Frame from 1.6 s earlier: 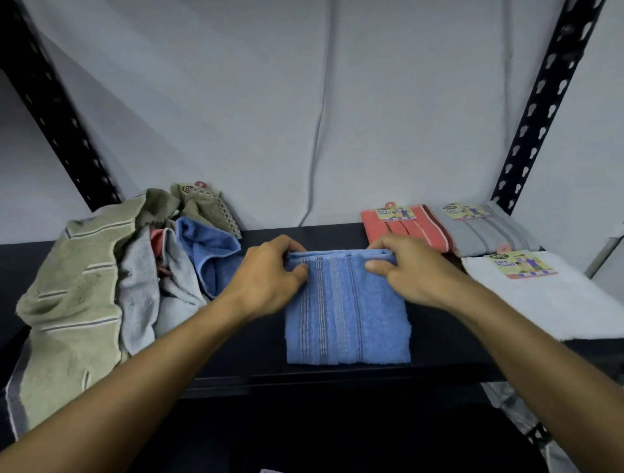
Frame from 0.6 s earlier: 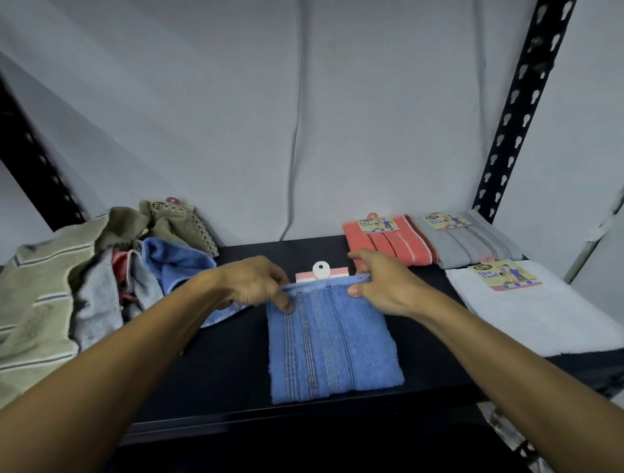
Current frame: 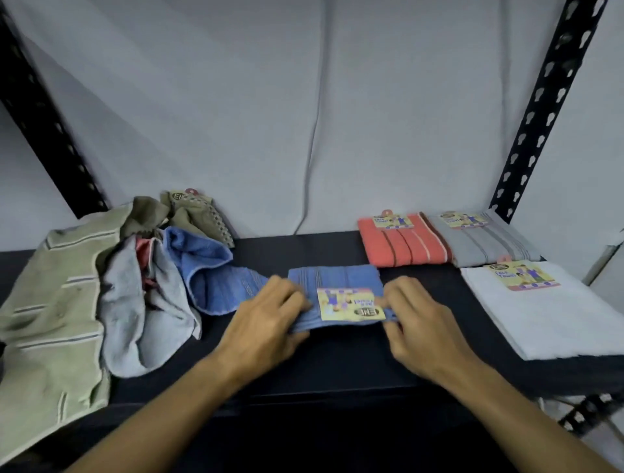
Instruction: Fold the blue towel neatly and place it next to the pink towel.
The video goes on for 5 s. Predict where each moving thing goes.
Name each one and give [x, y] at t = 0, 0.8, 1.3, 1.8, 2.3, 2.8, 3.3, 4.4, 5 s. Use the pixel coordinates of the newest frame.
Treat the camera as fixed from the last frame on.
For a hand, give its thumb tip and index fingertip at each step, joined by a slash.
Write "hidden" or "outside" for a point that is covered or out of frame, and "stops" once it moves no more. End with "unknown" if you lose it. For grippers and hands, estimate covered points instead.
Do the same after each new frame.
blue striped face towel with label: [337, 295] [337, 314] [338, 314] [339, 314] [336, 314] [335, 315] [349, 332] [399, 319] [424, 306]
left hand: [306, 325]/[303, 306] [305, 362]/[309, 335] [302, 362]/[301, 358] [304, 326]/[305, 312] [326, 306]/[312, 273] [321, 302]/[317, 279] [305, 323]/[328, 282] [414, 365]/[384, 295] [457, 342]/[413, 283]
right hand: [391, 318]/[387, 309] [390, 350]/[380, 330] [392, 349]/[394, 352] [406, 326]/[388, 316] [339, 303]/[344, 272] [338, 299]/[337, 268] [344, 343]/[346, 343] [425, 355]/[427, 329] [471, 342]/[450, 289]

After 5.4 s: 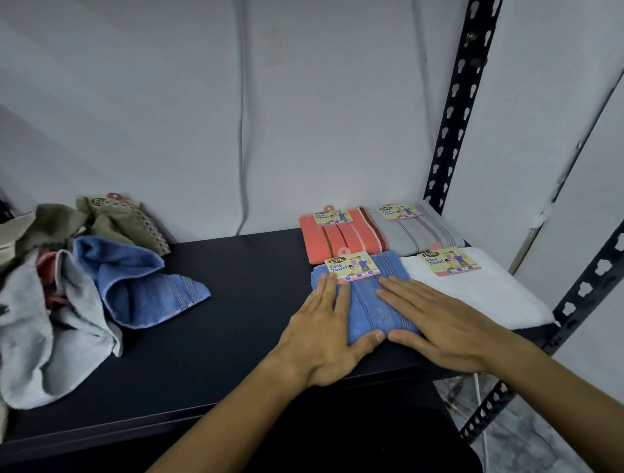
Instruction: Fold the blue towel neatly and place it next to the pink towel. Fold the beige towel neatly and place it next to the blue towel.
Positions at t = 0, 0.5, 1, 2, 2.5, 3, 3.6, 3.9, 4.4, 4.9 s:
beige striped face towel: [34, 231] [34, 231] [34, 231] outside outside outside [102, 276] [198, 270] [190, 247] [199, 220]
left hand: [382, 330]/[345, 273] [235, 326]/[230, 286] [50, 295]/[31, 259] outside outside outside [4, 33]/[27, 54] [138, 78]/[147, 78] [51, 177]/[88, 192] [104, 147]/[90, 112]
right hand: [390, 330]/[376, 281] [287, 300]/[288, 277] [121, 289]/[133, 255] [85, 290]/[81, 245] [87, 292]/[85, 248] [46, 238]/[68, 226] [118, 240]/[111, 217] [210, 255]/[213, 244] [268, 192]/[266, 190] [170, 96]/[178, 94]

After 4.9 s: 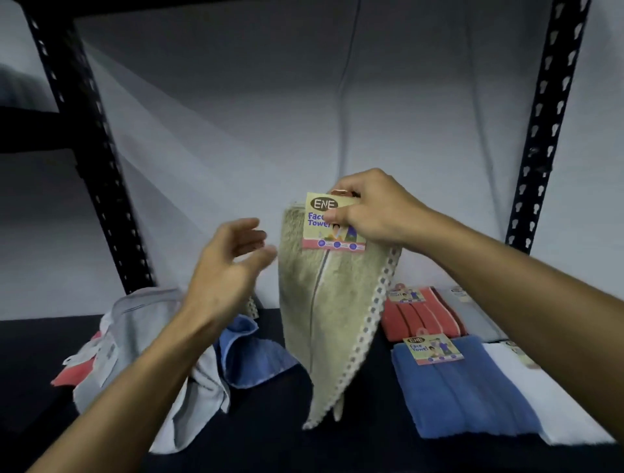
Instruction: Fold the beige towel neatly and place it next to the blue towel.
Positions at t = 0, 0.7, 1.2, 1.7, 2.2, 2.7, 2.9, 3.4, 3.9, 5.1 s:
beige striped face towel: [331, 302] [343, 336] [346, 338] [350, 340] [350, 339] [339, 347] [320, 353] [338, 367] [341, 392] [313, 385]
left hand: [270, 246]/[261, 222] [330, 219]/[349, 242] [270, 242]/[268, 226] [285, 239]/[296, 250] [280, 240]/[294, 251] [285, 243]/[286, 235] [285, 228]/[288, 220] [293, 239]/[290, 247] [308, 305]/[299, 310] [295, 452]/[284, 416]
right hand: [319, 214]/[322, 212] [339, 225]/[314, 215] [375, 256]/[357, 239] [390, 258]/[363, 247] [387, 252]/[369, 240] [376, 252]/[362, 239] [380, 254]/[376, 238] [363, 247]/[363, 260] [359, 315]/[358, 319] [322, 417]/[322, 418]

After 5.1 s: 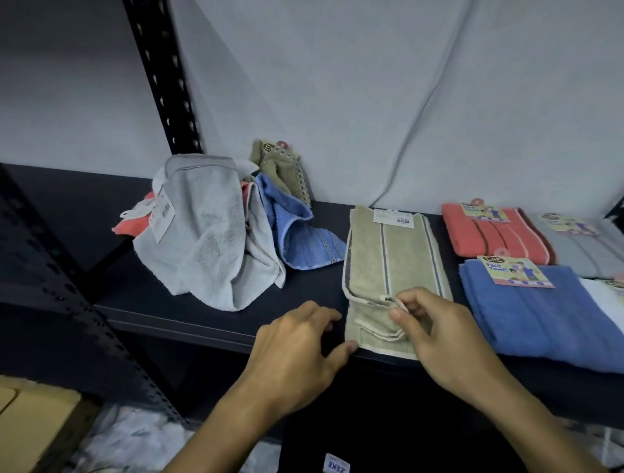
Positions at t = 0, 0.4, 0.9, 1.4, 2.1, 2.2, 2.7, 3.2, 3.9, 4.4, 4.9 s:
beige striped face towel: [392, 278] [397, 280] [428, 283] [423, 281] [426, 289] [428, 287] [423, 291] [423, 292] [423, 294] [424, 295] [417, 280]
left hand: [361, 336]/[346, 302] [376, 344]/[362, 315] [369, 349]/[347, 351] [355, 351]/[356, 350] [357, 364]/[364, 364] [353, 365]/[363, 362] [355, 372]/[358, 362] [360, 368]/[360, 364] [350, 374]/[351, 368] [350, 283]/[346, 272] [362, 238]/[355, 216]
right hand: [389, 310]/[389, 312] [409, 298]/[407, 297] [522, 261]/[529, 239] [496, 272]/[503, 262] [411, 270]/[408, 263] [397, 299]/[383, 290] [410, 327]/[395, 311] [393, 351]/[376, 338] [376, 358]/[361, 345] [386, 339]/[370, 325] [368, 295]/[363, 261]

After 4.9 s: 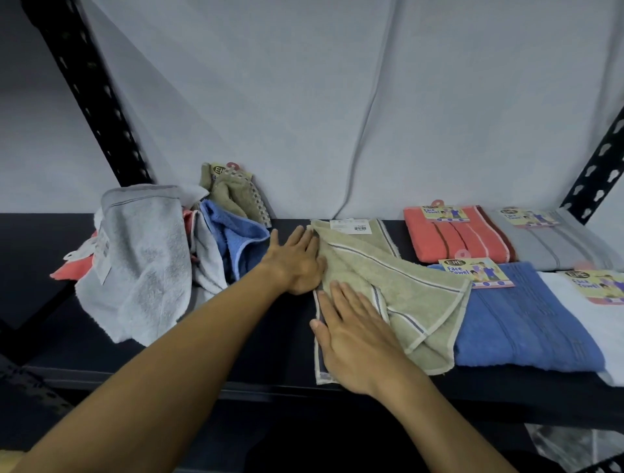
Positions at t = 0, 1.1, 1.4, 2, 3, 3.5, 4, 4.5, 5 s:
beige striped face towel: [378, 295] [375, 288] [369, 290] [379, 292] [379, 292] [374, 294] [367, 292] stops
left hand: [323, 254]/[315, 231] [324, 231]/[301, 233] [337, 330]/[337, 314] [334, 347]/[331, 330] [327, 364]/[324, 346] [329, 368]/[320, 345] [322, 368]/[320, 344] [328, 372]/[309, 319] [407, 344]/[404, 330]
right hand: [320, 320]/[320, 280] [376, 330]/[373, 318] [435, 338]/[431, 332] [473, 308]/[466, 318] [451, 281]/[460, 282] [413, 240]/[413, 235] [322, 344]/[317, 344] [361, 361]/[348, 344] [431, 342]/[427, 333]

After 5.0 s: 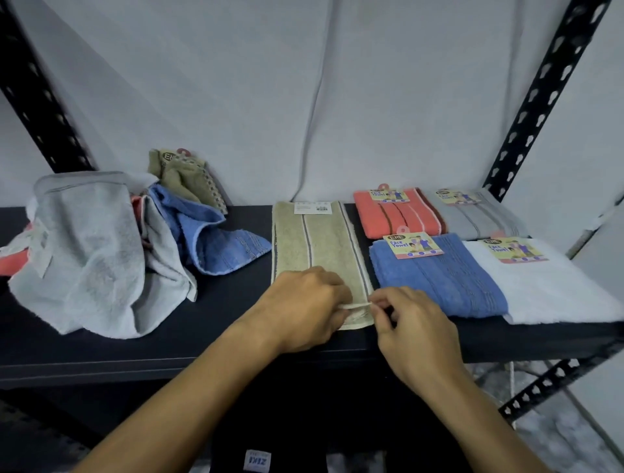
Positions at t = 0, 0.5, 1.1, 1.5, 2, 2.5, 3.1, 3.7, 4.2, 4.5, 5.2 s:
left hand: [353, 305]/[351, 295] [353, 288]/[348, 288] [361, 298]/[344, 300] [311, 210]/[301, 224] [301, 214]/[293, 202] [300, 204]/[300, 192] [293, 317]/[287, 322] [268, 339]/[262, 346] [284, 281]/[270, 293] [271, 281]/[264, 298] [281, 248]/[269, 266]
right hand: [374, 303]/[371, 296] [389, 355]/[379, 338] [381, 364]/[378, 346] [371, 342]/[375, 343] [393, 339]/[395, 352] [390, 327]/[390, 316] [393, 353]/[379, 335] [383, 353]/[367, 342] [348, 335]/[348, 328] [346, 338]/[347, 332] [350, 334]/[342, 322]

